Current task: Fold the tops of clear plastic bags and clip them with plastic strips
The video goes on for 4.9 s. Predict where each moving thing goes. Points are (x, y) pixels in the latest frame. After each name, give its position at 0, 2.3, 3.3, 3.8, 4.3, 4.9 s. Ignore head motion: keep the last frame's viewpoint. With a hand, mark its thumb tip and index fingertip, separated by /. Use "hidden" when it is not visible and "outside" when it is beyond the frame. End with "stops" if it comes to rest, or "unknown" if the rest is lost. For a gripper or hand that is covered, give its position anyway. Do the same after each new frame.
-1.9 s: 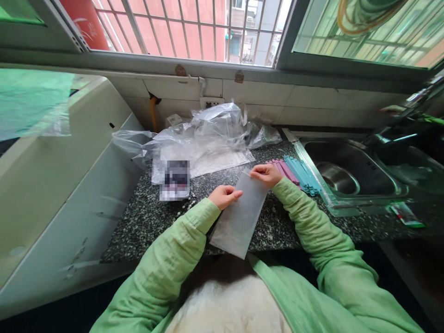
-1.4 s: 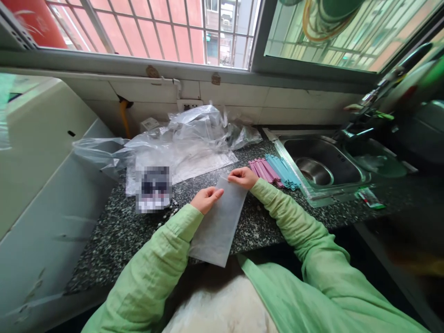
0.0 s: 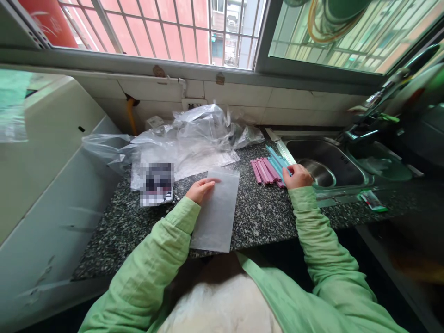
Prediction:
clear plastic bag: (216, 210) (213, 221) (211, 227) (213, 224) (213, 221) (213, 217)
teal plastic sealing clip: (280, 161) (222, 186) (219, 185) (220, 185) (221, 183) (219, 181)
left hand: (218, 182)/(220, 182) (208, 170)/(206, 188) (208, 170)/(211, 189) (207, 172)/(208, 188) (215, 172)/(208, 187) (209, 172)/(205, 184)
right hand: (284, 168)/(285, 169) (231, 191)/(229, 185) (228, 189)/(228, 187) (229, 188)/(228, 185) (228, 187)/(228, 183) (234, 183)/(232, 181)

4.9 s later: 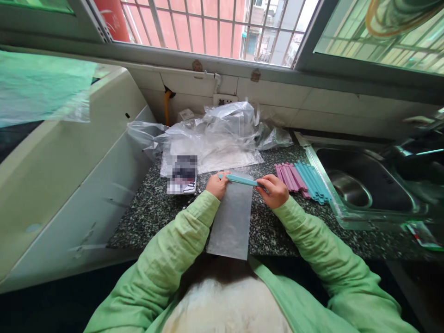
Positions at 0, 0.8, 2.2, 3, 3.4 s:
teal plastic sealing clip: (242, 180) (246, 178) (256, 178) (262, 177) (264, 177)
right hand: (257, 186)/(255, 183) (260, 184)/(258, 180) (267, 180)/(267, 179) (268, 180)/(269, 178) (270, 178)/(270, 175)

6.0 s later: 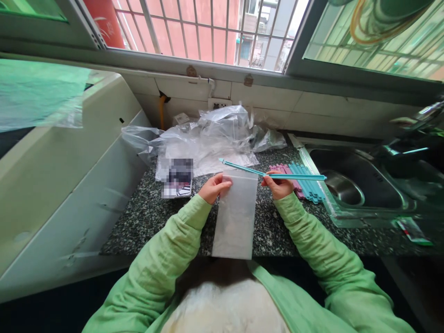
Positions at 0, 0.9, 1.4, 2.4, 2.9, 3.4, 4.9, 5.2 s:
teal plastic sealing clip: (266, 174) (264, 180) (258, 183) (258, 184) (255, 182) (244, 181) (234, 177) (233, 178)
left hand: (234, 183)/(230, 182) (235, 179)/(232, 182) (230, 176)/(223, 182) (233, 180)/(229, 182) (231, 177)/(223, 181) (233, 178)/(223, 183) (229, 178)/(224, 182) (226, 173)/(217, 185)
right hand: (264, 175)/(266, 174) (262, 181)/(262, 178) (257, 187)/(257, 182) (255, 185)/(256, 182) (258, 185)/(258, 177) (259, 187)/(260, 179) (257, 186)/(249, 180) (257, 188)/(248, 182)

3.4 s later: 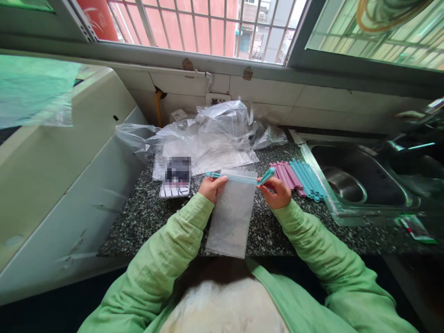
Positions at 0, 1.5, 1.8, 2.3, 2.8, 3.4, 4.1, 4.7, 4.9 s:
clear plastic bag: (232, 214) (228, 212) (226, 212) (227, 221) (228, 228) (229, 226) (231, 221) (237, 219) (238, 218)
teal plastic sealing clip: (243, 179) (233, 176) (232, 177) (242, 190) (242, 191) (242, 191) (243, 185) (246, 184) (247, 184)
left hand: (231, 177)/(222, 182) (228, 177)/(223, 181) (225, 172)/(216, 184) (238, 184)/(231, 187) (241, 189)/(237, 190) (240, 187)/(237, 191) (242, 189)/(235, 194) (246, 193)/(231, 197) (247, 194)/(234, 200)
right hand: (258, 186)/(260, 177) (256, 185)/(248, 179) (256, 186)/(247, 181) (251, 190)/(250, 176) (245, 198)/(248, 197) (246, 196)/(249, 196) (248, 192)/(253, 193) (252, 188)/(255, 189) (252, 188)/(255, 189)

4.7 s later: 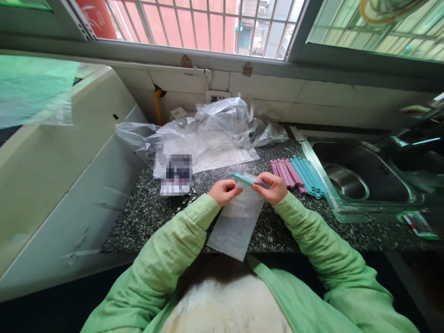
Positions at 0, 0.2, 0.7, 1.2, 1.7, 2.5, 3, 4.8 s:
clear plastic bag: (237, 216) (239, 215) (239, 209) (240, 209) (242, 206) (249, 202) (254, 196) (236, 229)
teal plastic sealing clip: (246, 181) (247, 181) (249, 177) (251, 176) (253, 172) (259, 167) (265, 163) (238, 190)
left hand: (246, 190)/(232, 194) (247, 191)/(234, 198) (249, 197)/(232, 198) (249, 199)/(232, 201) (250, 200)/(232, 202) (250, 203)/(233, 205) (251, 209)/(228, 205) (246, 190)/(237, 198)
right hand: (252, 185)/(256, 186) (252, 185)/(255, 186) (254, 180)/(258, 183) (255, 180)/(259, 182) (258, 177)/(262, 178) (264, 173)/(267, 174) (269, 168)/(271, 170) (244, 196)/(247, 195)

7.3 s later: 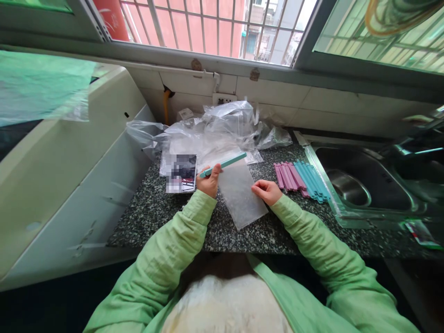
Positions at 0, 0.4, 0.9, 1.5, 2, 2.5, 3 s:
clear plastic bag: (239, 190) (237, 186) (235, 181) (235, 180) (239, 187) (241, 199) (240, 216)
teal plastic sealing clip: (223, 165) (221, 163) (216, 161) (215, 160) (223, 165) (233, 170) (246, 184)
left hand: (219, 163)/(221, 172) (216, 162)/(219, 169) (213, 161)/(215, 168) (210, 160)/(214, 167) (218, 162)/(221, 172) (227, 167)/(228, 176) (246, 183)/(237, 189)
right hand: (250, 187)/(253, 192) (251, 189)/(254, 193) (257, 195)/(262, 196) (258, 196)/(262, 196) (256, 199)/(258, 197) (250, 203)/(259, 203) (258, 190)/(257, 181)

